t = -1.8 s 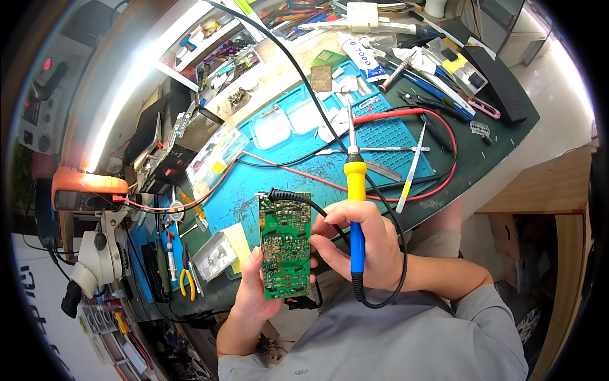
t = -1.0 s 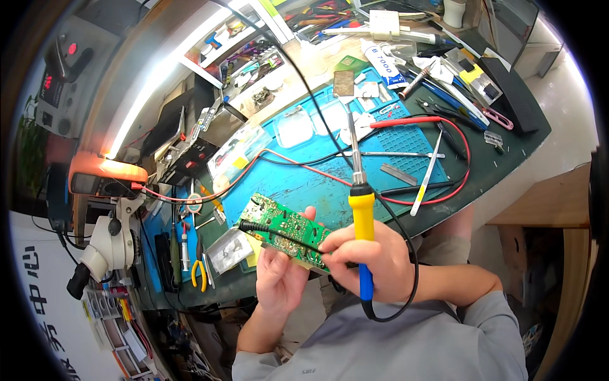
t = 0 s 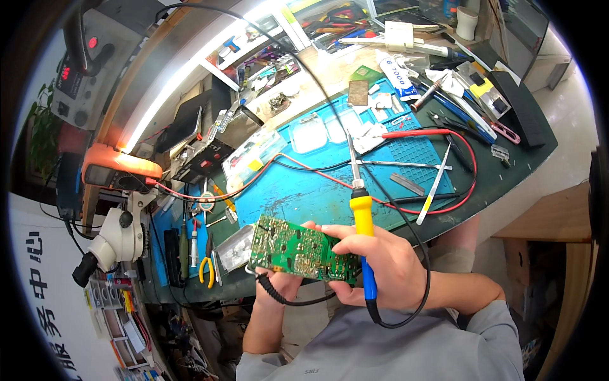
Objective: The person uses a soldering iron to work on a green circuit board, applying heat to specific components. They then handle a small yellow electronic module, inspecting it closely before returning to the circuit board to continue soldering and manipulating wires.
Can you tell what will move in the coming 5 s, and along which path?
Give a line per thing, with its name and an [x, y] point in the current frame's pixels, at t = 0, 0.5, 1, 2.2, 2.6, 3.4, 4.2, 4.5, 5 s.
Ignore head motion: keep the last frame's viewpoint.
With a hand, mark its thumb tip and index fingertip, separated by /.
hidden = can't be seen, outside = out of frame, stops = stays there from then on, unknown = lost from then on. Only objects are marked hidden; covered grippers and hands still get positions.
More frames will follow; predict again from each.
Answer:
yellow and blue soldering iron: [363, 219] [349, 227] [378, 228] [388, 252] [386, 252] [390, 255] [387, 257] stops
left hand: [297, 267]/[293, 225] [286, 249]/[295, 232] [283, 236]/[308, 231] [295, 244]/[298, 234] stops
right hand: [338, 277]/[342, 247] [330, 280]/[326, 249] [403, 272]/[379, 224] [389, 258]/[376, 238] [386, 255]/[375, 238] [387, 255]/[377, 242] [386, 257]/[376, 243] stops

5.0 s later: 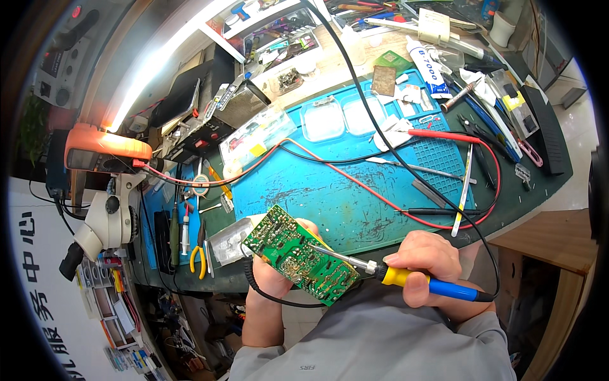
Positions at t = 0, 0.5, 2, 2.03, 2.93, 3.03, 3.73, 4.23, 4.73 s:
yellow and blue soldering iron: [400, 278] [404, 276] [398, 271] [399, 271] [399, 266] stops
right hand: [398, 277]/[390, 261] [403, 276]/[394, 259] [400, 268]/[389, 255] [401, 266]/[389, 254] [400, 257]/[388, 249] [400, 258]/[388, 250] [400, 255]/[389, 248] stops

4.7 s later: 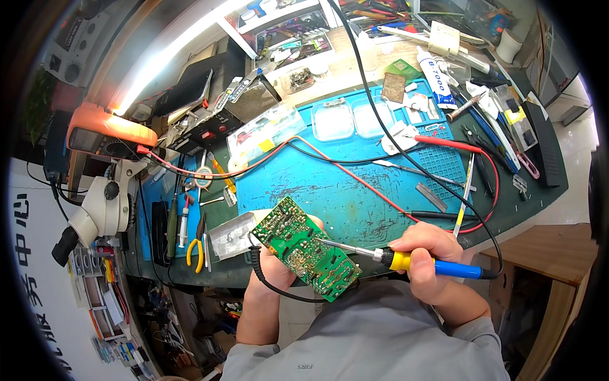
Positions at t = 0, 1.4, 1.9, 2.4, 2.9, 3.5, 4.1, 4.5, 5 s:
green circuit board: [305, 249] [313, 244] [313, 244] [315, 240] [348, 226] [338, 237] stops
yellow and blue soldering iron: [404, 262] [404, 259] [404, 257] [405, 252] [445, 252] [425, 264] [378, 233] [364, 192] [365, 193]
small black electronic component: hidden hidden hidden hidden hidden [284, 255] [331, 230] [324, 191] [324, 196]
left hand: [304, 235]/[313, 228] [307, 237]/[314, 227] [308, 238]/[315, 225] [310, 236]/[313, 214] [316, 212]/[318, 206] [272, 259]/[276, 250] [320, 241]/[315, 216] [314, 199]/[306, 172] [316, 206]/[302, 181]
right hand: [407, 254]/[394, 244] [404, 253]/[393, 245] [406, 252]/[393, 244] [410, 242]/[397, 237] [456, 255]/[446, 236] [394, 274]/[419, 237] [347, 230]/[344, 201] [340, 191]/[321, 160] [341, 199]/[327, 169]

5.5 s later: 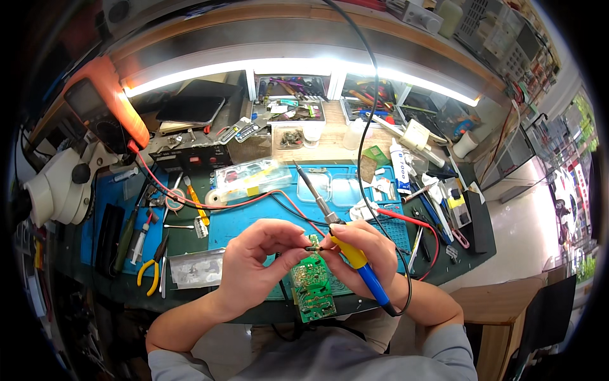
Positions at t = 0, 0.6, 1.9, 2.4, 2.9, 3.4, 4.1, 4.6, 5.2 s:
yellow and blue soldering iron: [349, 249] [345, 249] [345, 249] [345, 251] [345, 250] [342, 252] outside hidden hidden
small black electronic component: [314, 249] [314, 250] [313, 248] [313, 248] [312, 247] [286, 227] [251, 200] [246, 208] [250, 228]
left hand: [302, 256]/[298, 233] [303, 257]/[300, 232] [302, 257]/[296, 230] [301, 257]/[296, 229] [301, 254]/[297, 228] [295, 249]/[291, 224] [246, 194]/[248, 187] [237, 209]/[240, 203] [243, 228]/[242, 222]
right hand: [324, 252]/[331, 226] [324, 253]/[325, 226] [324, 251]/[328, 226] [323, 251]/[327, 229] [323, 248]/[327, 225] [324, 252]/[326, 226] outside outside outside

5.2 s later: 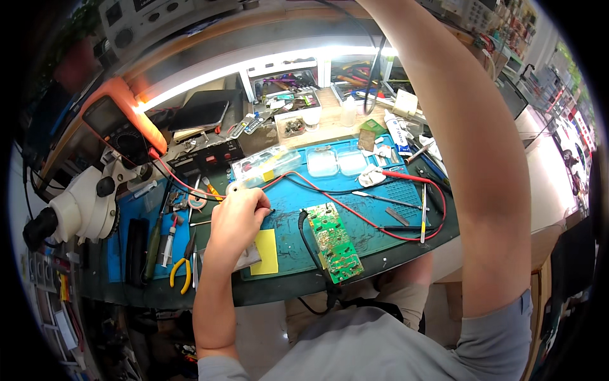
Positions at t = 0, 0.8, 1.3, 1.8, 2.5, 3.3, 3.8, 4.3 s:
small yellow electronic module: hidden hidden hidden hidden hidden hidden [217, 365] outside
left hand: [265, 213]/[262, 207] [261, 190]/[265, 184] [181, 352]/[190, 326] [317, 325]/[299, 307] [266, 351]/[257, 348] [208, 343]/[212, 350] [227, 371]/[209, 363] outside
right hand: outside outside [423, 273]/[415, 268] [359, 314]/[345, 311] [378, 303]/[372, 291] [407, 304]/[410, 294] [321, 336]/[315, 324] outside

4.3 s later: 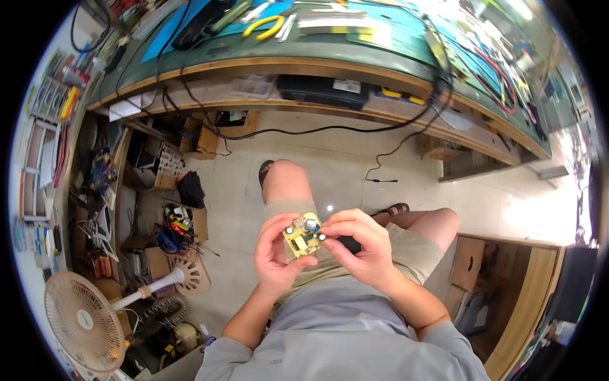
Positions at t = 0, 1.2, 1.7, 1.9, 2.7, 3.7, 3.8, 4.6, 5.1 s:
small yellow electronic module: [304, 235] [328, 243] [334, 238] [334, 238] [336, 238] [341, 234] [343, 236] [338, 241] [345, 235]
left hand: [318, 264]/[289, 219] [345, 266]/[308, 228] [353, 264]/[312, 228] [351, 263]/[312, 227] [351, 262]/[314, 227] [346, 250]/[325, 224] [342, 254]/[323, 227] [333, 248]/[320, 223] [336, 247]/[333, 229]
right hand: [326, 242]/[325, 230] [353, 240]/[349, 230] [357, 231]/[350, 223] [357, 231]/[350, 223] [358, 229]/[352, 223] [356, 245]/[358, 224] [353, 253]/[362, 228] [346, 261]/[356, 238] [356, 249]/[360, 226]

